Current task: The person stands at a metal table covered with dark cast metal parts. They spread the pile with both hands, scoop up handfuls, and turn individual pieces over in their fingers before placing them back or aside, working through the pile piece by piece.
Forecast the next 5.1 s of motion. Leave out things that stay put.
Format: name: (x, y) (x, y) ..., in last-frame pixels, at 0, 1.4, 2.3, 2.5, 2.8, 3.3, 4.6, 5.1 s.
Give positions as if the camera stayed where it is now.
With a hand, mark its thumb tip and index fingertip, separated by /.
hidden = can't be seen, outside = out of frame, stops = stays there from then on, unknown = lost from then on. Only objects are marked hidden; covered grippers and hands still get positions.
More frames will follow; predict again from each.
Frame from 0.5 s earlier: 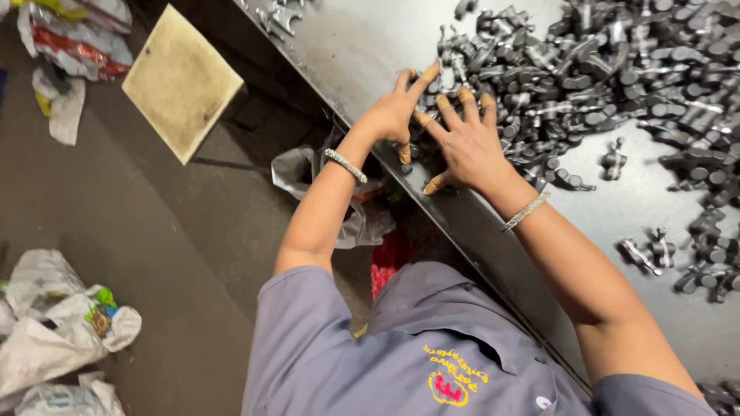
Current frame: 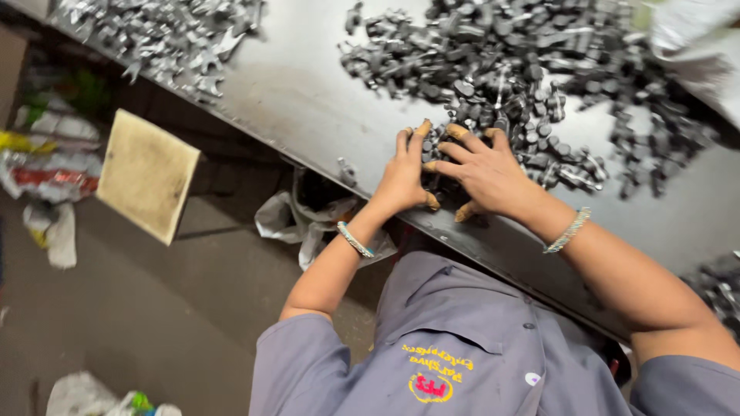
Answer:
heap of dark cast metal parts: (491, 127) (566, 161) stops
dark metal rocker arm: hidden (476, 170) (526, 244) (529, 246) (525, 251) (514, 254) (517, 262) (518, 267)
dark metal rocker arm: hidden (561, 251) (576, 238) (600, 246) (559, 257) (526, 250) hidden hidden
dark metal rocker arm: hidden hidden hidden hidden hidden (596, 191) (548, 252) (552, 248)
dark metal rocker arm: hidden hidden hidden hidden hidden hidden (622, 224) (533, 251)
left hand: (436, 203)/(424, 121) (500, 181)/(488, 155) (532, 210)/(544, 226) (533, 211)/(553, 235) (533, 216)/(558, 241) (533, 218)/(546, 238) (545, 224)/(566, 240) (540, 218)/(571, 236)
right hand: (465, 222)/(431, 165) (557, 261)/(574, 246) (588, 252)/(603, 237) (600, 258)/(618, 243) (594, 253)/(593, 240) (612, 196)/(634, 181) (635, 240)/(644, 222) (595, 235)/(605, 218)

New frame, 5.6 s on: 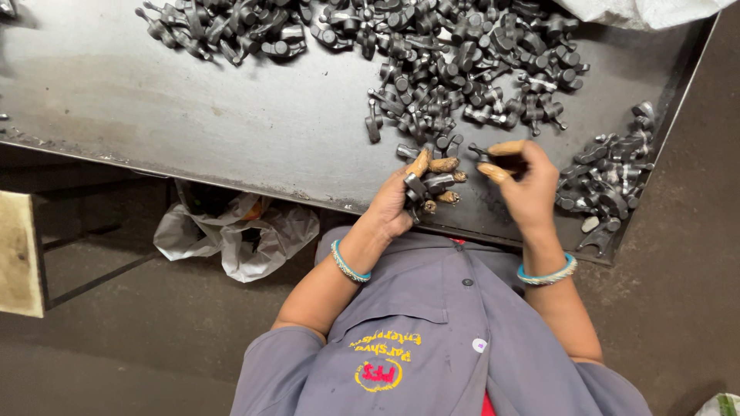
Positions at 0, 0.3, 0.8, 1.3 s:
dark metal rocker arm: (416, 206) (422, 207) (407, 209) (360, 211)
dark metal rocker arm: (439, 181) (448, 184) (431, 188) (381, 191)
dark metal rocker arm: (417, 188) (420, 190) (411, 191) (363, 192)
dark metal rocker arm: (490, 156) (513, 168) (424, 181) (374, 185)
dark metal rocker arm: (449, 146) (449, 146) (446, 145) (472, 173)
left hand: (421, 152)/(451, 162) (415, 145)/(462, 165) (417, 159)/(442, 161) (372, 170)/(383, 156)
right hand: (478, 168)/(493, 151) (528, 165)/(515, 155) (470, 160)/(455, 139) (464, 183)/(476, 166)

